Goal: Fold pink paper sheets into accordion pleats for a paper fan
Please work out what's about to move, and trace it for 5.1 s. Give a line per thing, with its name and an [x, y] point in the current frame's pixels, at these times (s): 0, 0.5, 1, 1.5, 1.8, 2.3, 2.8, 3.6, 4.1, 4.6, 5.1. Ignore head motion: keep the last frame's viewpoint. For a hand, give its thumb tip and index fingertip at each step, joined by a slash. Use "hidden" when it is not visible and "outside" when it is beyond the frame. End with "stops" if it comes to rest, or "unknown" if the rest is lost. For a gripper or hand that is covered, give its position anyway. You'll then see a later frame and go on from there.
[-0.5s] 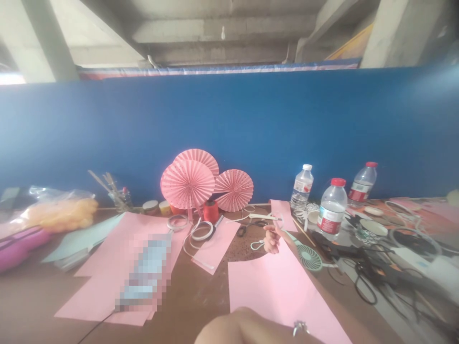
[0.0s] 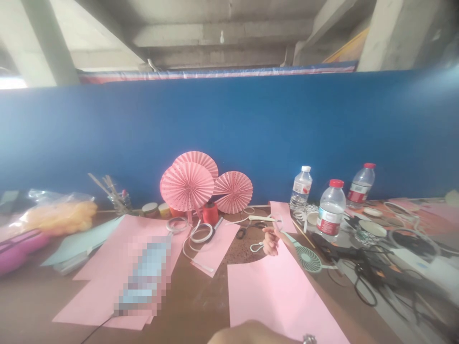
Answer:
pink paper sheet: [278, 298] [309, 308] [282, 313] [257, 310] [245, 296] [246, 284] [245, 286] [246, 288] [255, 297] stops
right hand: [274, 230]/[264, 230] [277, 229]/[268, 230] [275, 226]/[263, 234] [248, 261]/[244, 260] [249, 311]/[231, 271] [260, 309]/[239, 270] [256, 305]/[237, 270] [253, 297]/[236, 267] [254, 274]/[252, 264] [244, 264]/[249, 265] [245, 263]/[246, 266]

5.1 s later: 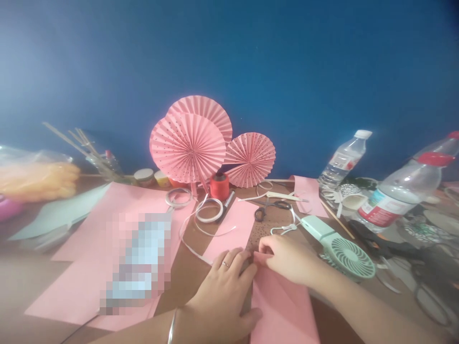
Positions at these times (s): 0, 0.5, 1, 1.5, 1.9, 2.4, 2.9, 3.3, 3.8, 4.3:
pink paper sheet: [283, 308] [259, 293] [262, 289] [264, 293] [263, 292] [263, 292] [263, 292] [263, 292] [262, 292] [270, 273]
left hand: [258, 312]/[261, 270] [245, 268]/[248, 244] [247, 267]/[252, 242] [246, 272]/[250, 244] [246, 269]/[249, 242] [246, 268]/[249, 243] [246, 269]/[250, 243] [247, 269]/[249, 243] [244, 268]/[249, 243] [246, 271]/[253, 245]
right hand: [267, 255]/[268, 258] [258, 241]/[257, 245] [255, 242]/[253, 242] [255, 246]/[253, 242] [255, 243]/[253, 241] [257, 243]/[253, 229] [258, 242]/[254, 230] [257, 242]/[254, 231] [257, 240]/[255, 243] [279, 214]/[280, 216]

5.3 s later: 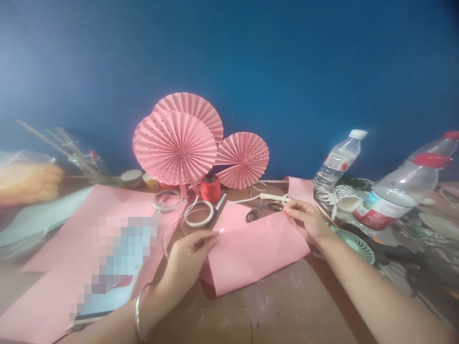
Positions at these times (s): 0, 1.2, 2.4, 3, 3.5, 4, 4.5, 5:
pink paper sheet: [255, 250] [263, 276] [251, 282] [248, 285] [248, 280] [245, 283] stops
left hand: [215, 240]/[215, 234] [203, 303]/[219, 301] [236, 297]/[246, 273] [229, 296]/[245, 265] [238, 307]/[246, 261] [239, 316]/[247, 261] [235, 318]/[249, 266] [221, 294]/[240, 262]
right hand: [286, 212]/[288, 211] [323, 289]/[322, 295] [264, 285]/[253, 252] unknown

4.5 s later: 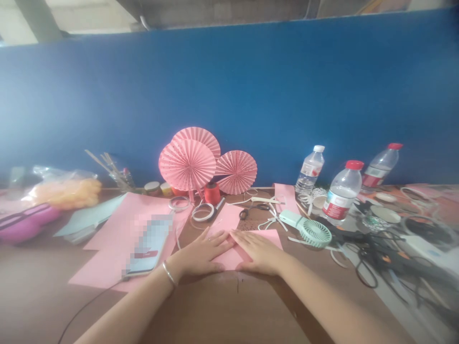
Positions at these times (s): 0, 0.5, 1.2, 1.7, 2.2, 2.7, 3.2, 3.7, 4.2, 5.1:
pink paper sheet: [235, 252] [234, 253] [241, 251] [243, 251] [233, 251] [238, 251] [235, 251] [232, 250] [233, 239] [239, 239]
left hand: [226, 269]/[236, 239] [218, 258]/[231, 238] [220, 262]/[228, 236] [220, 262]/[228, 236] [219, 262]/[229, 237] [217, 261]/[227, 236] [217, 257]/[223, 230] [208, 238]/[213, 240] [205, 238]/[216, 233] [220, 251]/[233, 249]

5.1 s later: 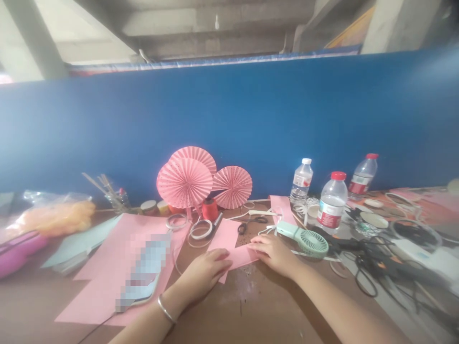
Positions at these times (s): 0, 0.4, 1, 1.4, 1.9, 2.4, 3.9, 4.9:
pink paper sheet: [240, 256] [241, 256] [243, 256] [244, 256] [244, 255] [244, 255] [229, 261] [233, 260]
left hand: [221, 270]/[235, 267] [221, 268]/[234, 266] [225, 271]/[229, 272] [225, 271]/[231, 272] [225, 269]/[231, 271] [226, 270]/[229, 275] [209, 275]/[214, 284] [215, 275]/[230, 263]
right hand: [256, 252]/[247, 248] [257, 251]/[248, 249] [265, 253]/[259, 250] [266, 253]/[259, 249] [266, 253]/[259, 249] [266, 253]/[259, 250] [243, 262]/[233, 260] [255, 264]/[235, 252]

